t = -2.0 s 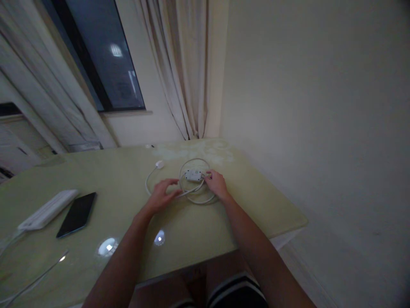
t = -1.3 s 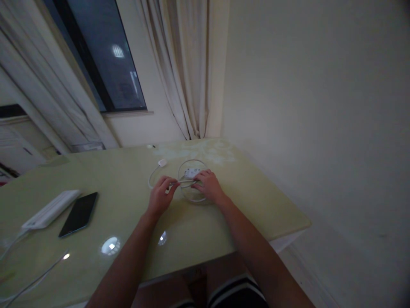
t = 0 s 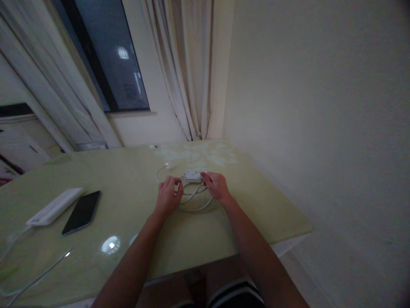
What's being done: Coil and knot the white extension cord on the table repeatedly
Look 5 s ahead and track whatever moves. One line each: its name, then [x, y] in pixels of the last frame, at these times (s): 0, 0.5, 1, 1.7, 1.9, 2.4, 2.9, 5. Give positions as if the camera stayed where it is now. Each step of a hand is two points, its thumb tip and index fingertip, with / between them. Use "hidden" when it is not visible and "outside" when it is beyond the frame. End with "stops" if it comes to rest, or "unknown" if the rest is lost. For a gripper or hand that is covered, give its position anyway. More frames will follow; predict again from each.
white extension cord: [192, 182] [189, 177] [187, 178] [195, 181] [195, 182] [194, 179] [194, 182] [242, 173]
left hand: [181, 185]/[181, 183] [190, 196]/[188, 184] [176, 182]/[176, 179] [164, 175]/[169, 179] [163, 174]/[169, 179] [182, 193]/[178, 183] [173, 189]/[178, 172] [151, 112]/[151, 117]
right hand: [201, 173]/[202, 185] [184, 195]/[182, 193] [183, 198]/[185, 188] [234, 166]/[231, 172] [226, 169]/[230, 167] [190, 186]/[196, 188] [212, 167]/[213, 162] [407, 50]/outside

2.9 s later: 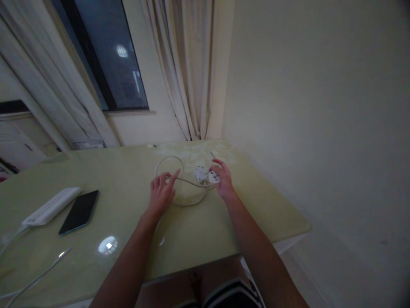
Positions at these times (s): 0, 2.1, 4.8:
white extension cord: [194, 182] [242, 173] [183, 140]
left hand: [173, 188]/[177, 172] [152, 111]/[151, 116] unknown
right hand: [211, 167]/[213, 162] [405, 55]/outside [287, 75]/[284, 76]

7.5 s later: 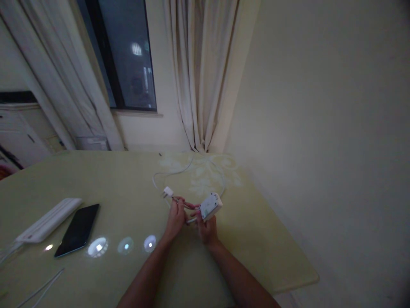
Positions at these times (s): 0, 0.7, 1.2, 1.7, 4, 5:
white extension cord: [195, 198] [197, 190] [195, 194] [182, 205] [207, 149] [196, 194]
left hand: [184, 198]/[186, 199] [202, 222]/[196, 228] [193, 214]/[185, 223] [170, 191]/[168, 202] [109, 142]/[114, 147] [195, 212]/[197, 206]
right hand: [196, 210]/[193, 211] [207, 194]/[199, 193] [195, 210]/[193, 193] [188, 227]/[181, 218] [269, 144]/[267, 149] [204, 212]/[194, 221]

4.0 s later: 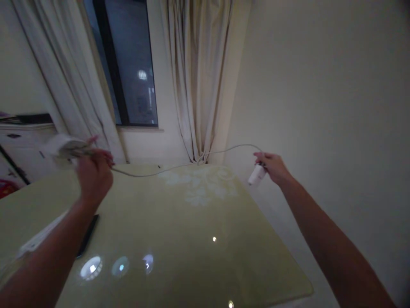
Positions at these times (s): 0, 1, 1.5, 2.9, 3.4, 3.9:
white extension cord: [197, 160] [190, 204] [192, 204] [186, 197] [192, 209] [193, 205]
left hand: [114, 156]/[117, 160] [190, 222]/[192, 216] [190, 214]/[192, 216] [184, 211]/[184, 214] [200, 236]/[192, 232] [201, 221]/[200, 221]
right hand: [254, 154]/[254, 159] [197, 220]/[188, 231] [208, 208]/[200, 204] [188, 227]/[192, 205] [186, 227]/[183, 225] [189, 222]/[186, 219]

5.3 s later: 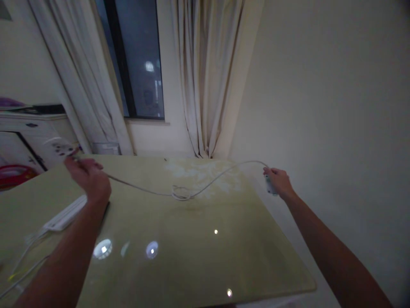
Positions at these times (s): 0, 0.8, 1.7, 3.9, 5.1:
white extension cord: [182, 194] [193, 192] [196, 205] [195, 202] [191, 225]
right hand: [263, 169]/[263, 176] [196, 204]/[196, 212] [198, 222]/[200, 237] [215, 195]/[217, 193] [229, 221]/[230, 224]

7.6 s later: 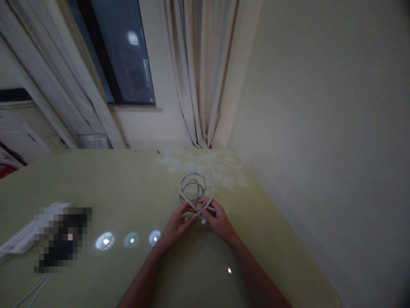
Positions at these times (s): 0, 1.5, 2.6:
left hand: [197, 218]/[197, 208] [189, 205]/[182, 196] [185, 210]/[185, 202]
right hand: [201, 210]/[202, 208] [203, 204]/[199, 213] [190, 217]/[188, 213]

